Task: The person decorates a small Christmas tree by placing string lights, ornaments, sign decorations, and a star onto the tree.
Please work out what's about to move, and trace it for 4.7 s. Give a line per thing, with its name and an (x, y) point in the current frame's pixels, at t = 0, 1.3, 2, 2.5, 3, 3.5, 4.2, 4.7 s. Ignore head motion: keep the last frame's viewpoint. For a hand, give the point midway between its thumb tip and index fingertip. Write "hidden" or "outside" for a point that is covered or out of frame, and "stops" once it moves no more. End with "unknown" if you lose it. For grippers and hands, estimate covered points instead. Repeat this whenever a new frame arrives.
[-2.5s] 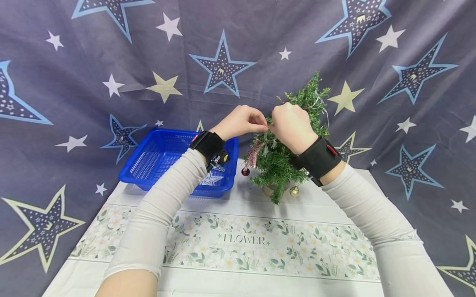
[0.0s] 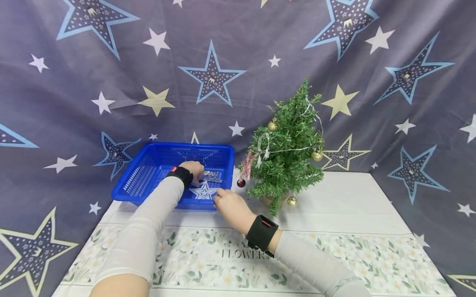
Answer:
white star ornament: (205, 191) (203, 191) (198, 191) (204, 184) (224, 222) (262, 235) (308, 242) (324, 219)
left hand: (188, 182) (185, 174) (185, 166) (184, 156) (210, 176) (257, 201) (303, 209) (317, 190)
right hand: (206, 202) (206, 202) (206, 201) (210, 201) (238, 191) (256, 208) (306, 203) (321, 187)

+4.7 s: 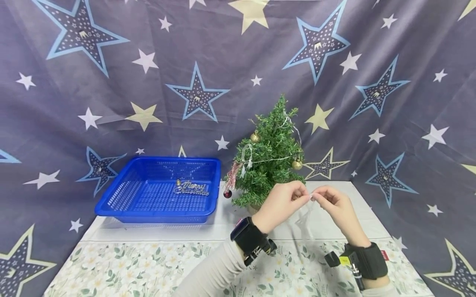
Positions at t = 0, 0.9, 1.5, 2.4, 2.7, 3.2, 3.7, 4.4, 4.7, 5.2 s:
white star ornament: (306, 223) (298, 212) (292, 218) (290, 222) (290, 222) (286, 218) stops
left hand: (298, 195) (286, 182) (285, 186) (291, 189) (289, 190) (216, 169) (172, 164) (168, 171) (169, 175) (170, 176)
right hand: (303, 193) (293, 180) (291, 188) (294, 187) (297, 181) (261, 184) (196, 213) (191, 215) stops

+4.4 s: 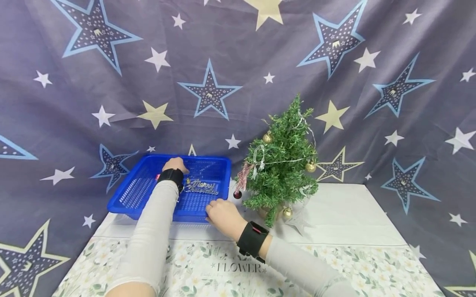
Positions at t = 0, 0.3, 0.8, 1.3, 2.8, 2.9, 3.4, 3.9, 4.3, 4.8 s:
small gold bell: (188, 180) (188, 180) hidden hidden (213, 139) (219, 137) (254, 132) (288, 99) (298, 89) (296, 92)
left hand: (177, 170) (179, 174) (179, 175) (179, 172) (206, 140) (212, 139) (248, 132) (279, 95) (289, 83) (286, 87)
right hand: (200, 215) (201, 215) (200, 215) (201, 214) (212, 165) (220, 153) (249, 130) (281, 96) (290, 84) (289, 87)

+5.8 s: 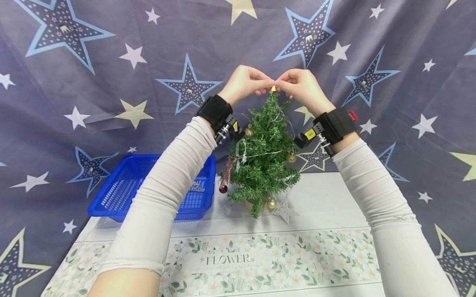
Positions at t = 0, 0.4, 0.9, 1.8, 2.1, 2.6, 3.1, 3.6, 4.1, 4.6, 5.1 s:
Merry Christmas sign: (194, 186) (194, 186) (194, 186) (194, 186) (194, 186) (194, 186) (194, 186) (190, 182) (190, 179) (191, 173) (181, 161)
left hand: (264, 84) (264, 86) (257, 85) (183, 128) (174, 152) (171, 175) (173, 179) (174, 180) (173, 178) (172, 173) (159, 159)
right hand: (266, 85) (267, 85) (268, 85) (195, 161) (184, 204) (188, 214) stops

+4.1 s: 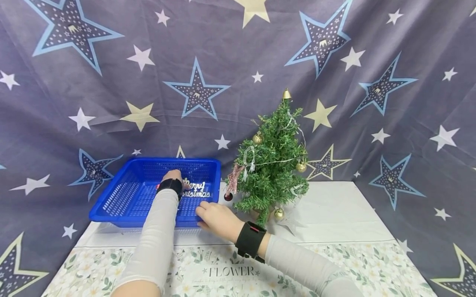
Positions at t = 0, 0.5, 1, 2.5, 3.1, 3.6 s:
Merry Christmas sign: (193, 189) (194, 184) (183, 173) (273, 158) (276, 161) hidden
left hand: (177, 182) (175, 177) (163, 162) (247, 143) (248, 145) unknown
right hand: (191, 219) (191, 218) (190, 219) (277, 151) (277, 153) unknown

